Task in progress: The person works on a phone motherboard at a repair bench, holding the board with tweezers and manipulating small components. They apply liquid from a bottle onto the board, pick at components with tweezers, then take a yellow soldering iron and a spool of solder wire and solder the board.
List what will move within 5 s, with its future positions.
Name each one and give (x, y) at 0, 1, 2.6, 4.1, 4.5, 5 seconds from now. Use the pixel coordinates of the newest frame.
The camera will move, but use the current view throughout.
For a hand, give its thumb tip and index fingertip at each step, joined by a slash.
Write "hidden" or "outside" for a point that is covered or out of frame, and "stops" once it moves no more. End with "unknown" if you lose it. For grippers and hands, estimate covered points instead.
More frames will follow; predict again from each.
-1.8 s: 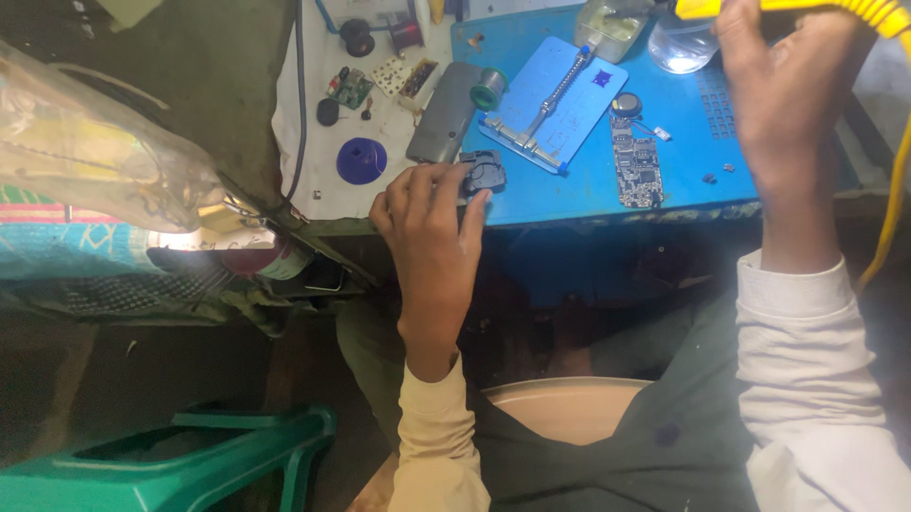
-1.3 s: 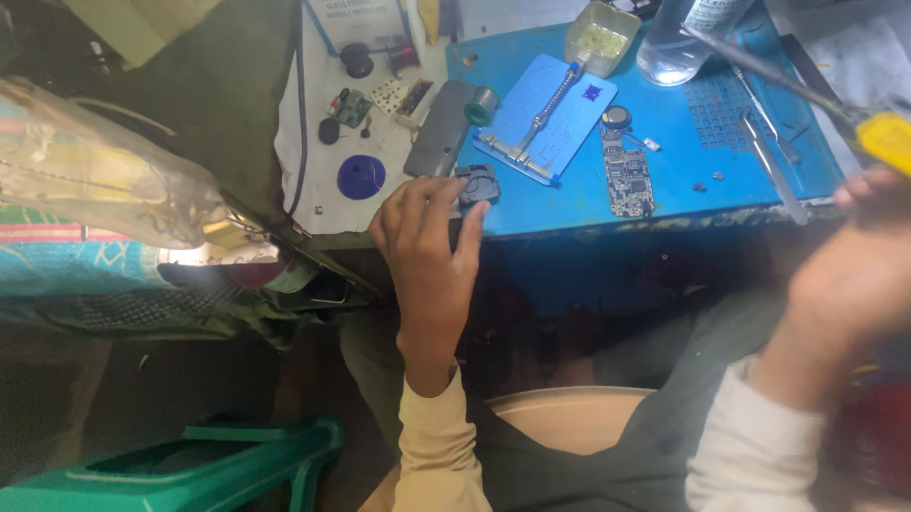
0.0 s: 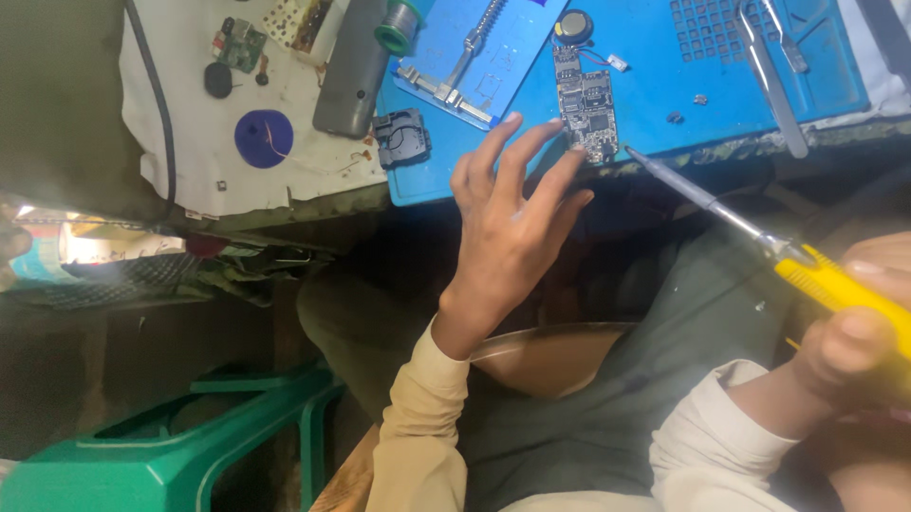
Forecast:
yellow soldering iron: (823, 280) (806, 289) (834, 298) (839, 250) (875, 210) (791, 233)
green spool of solder wire: (399, 27) (399, 27) (399, 27) (406, 16) (535, 180) (656, 296)
right hand: (856, 345)/(855, 276) (833, 330)/(829, 281) (866, 361)/(869, 299) (875, 324)/(854, 277) (870, 269)/(825, 239) (696, 315)/(785, 262)

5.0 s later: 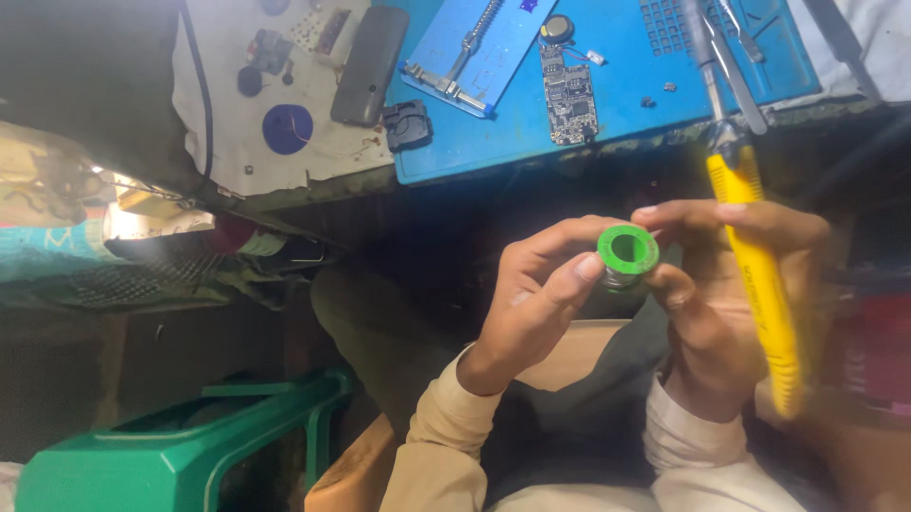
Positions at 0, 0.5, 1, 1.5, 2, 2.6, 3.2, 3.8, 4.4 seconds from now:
yellow soldering iron: (737, 185) (766, 180) (822, 209) (857, 226) (857, 201) (857, 195) (867, 197) (875, 197) (869, 202)
green spool of solder wire: (626, 253) (611, 235) (543, 199) (509, 201) (513, 203) (517, 199) (521, 195) stops
left hand: (592, 265)/(622, 242) (604, 267)/(609, 230) (543, 222)/(548, 185) (509, 226)/(501, 184) (513, 231)/(506, 187) (517, 225)/(509, 183) (521, 222)/(513, 182) (523, 222)/(515, 181) (529, 224)/(518, 182)
right hand: (660, 264)/(737, 215) (688, 238)/(757, 220) (889, 313)/(819, 267) (887, 236)/(844, 269) (883, 200)/(844, 223) (897, 188)/(849, 209) (898, 192)/(857, 216) (904, 204)/(863, 227) (909, 210)/(879, 235)

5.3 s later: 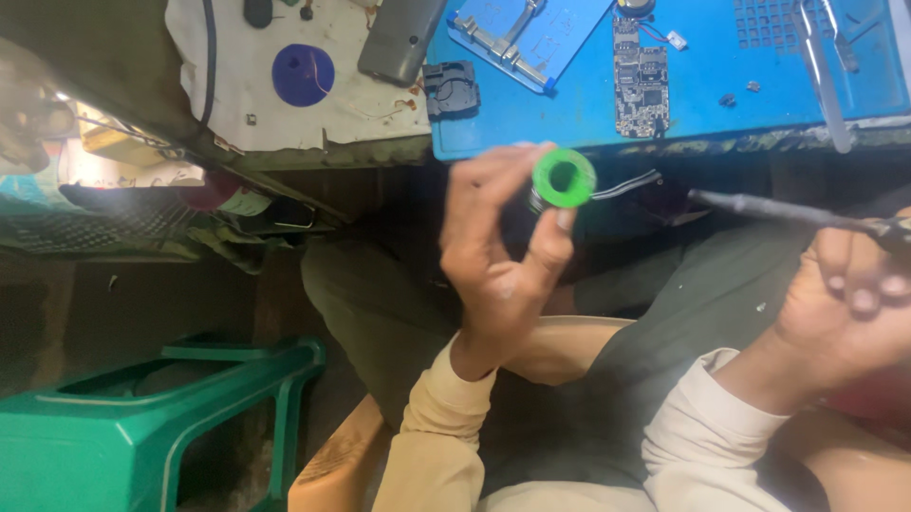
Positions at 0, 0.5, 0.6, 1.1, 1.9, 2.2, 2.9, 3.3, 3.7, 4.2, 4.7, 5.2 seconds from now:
yellow soldering iron: (897, 235) (766, 234) (748, 228) (764, 234) (738, 187) (711, 139) (731, 136) (713, 153) (713, 131) (691, 166) (764, 199) (742, 172)
green spool of solder wire: (561, 181) (515, 125) (518, 126) (528, 128) (539, 125) (541, 123) (530, 118) (516, 118) (509, 125) (503, 130) (509, 121) (518, 123)
left hand: (563, 207)/(538, 165) (519, 152)/(507, 104) (520, 151)/(509, 102) (535, 151)/(526, 103) (544, 149)/(531, 108) (546, 143)/(532, 97) (540, 137)/(520, 96) (531, 135)/(500, 94) (523, 146)/(492, 109) (518, 150)/(486, 113) (517, 144)/(494, 105) (524, 142)/(504, 103)
right hand: outside/(897, 294) (841, 313)/(806, 259) (816, 272)/(795, 216) (826, 321)/(803, 253) (810, 223)/(795, 197) (722, 125)/(727, 112) (774, 130)/(733, 133) (748, 147)/(718, 169) (763, 101)/(732, 147) (725, 147)/(700, 156) (863, 211)/(812, 189) (822, 181)/(784, 175)

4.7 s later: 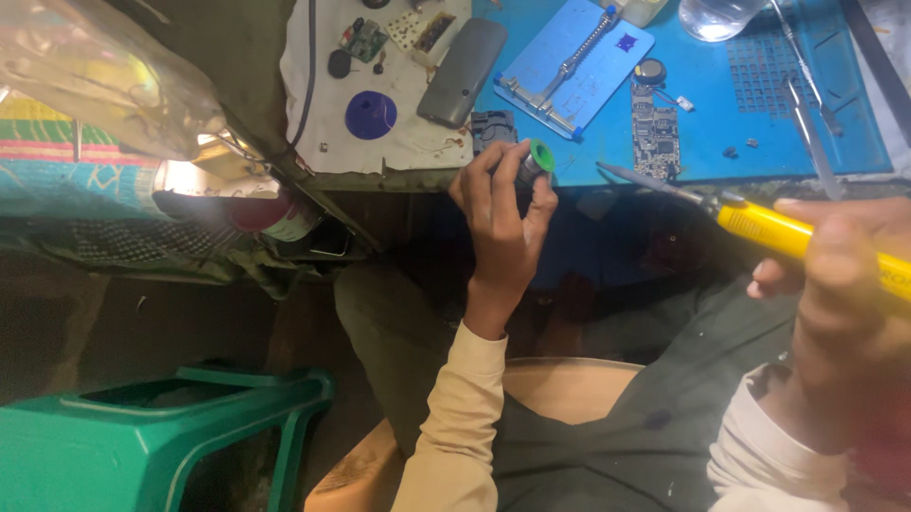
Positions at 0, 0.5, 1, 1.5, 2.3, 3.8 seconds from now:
yellow soldering iron: (757, 226) (738, 205) (727, 193) (712, 165) (883, 239) (880, 233)
green spool of solder wire: (535, 162) (543, 164) (545, 162) (540, 171) (523, 136) (516, 14)
left hand: (542, 181)/(524, 146) (548, 180)/(534, 144) (548, 181)/(534, 143) (552, 186)/(526, 156) (528, 159)/(512, 119) (565, 385)/(553, 353)
right hand: (839, 232)/(799, 220) (805, 210)/(776, 210) (787, 171)/(756, 186) (754, 134)/(735, 167) (895, 298)/(863, 299) outside/(835, 226)

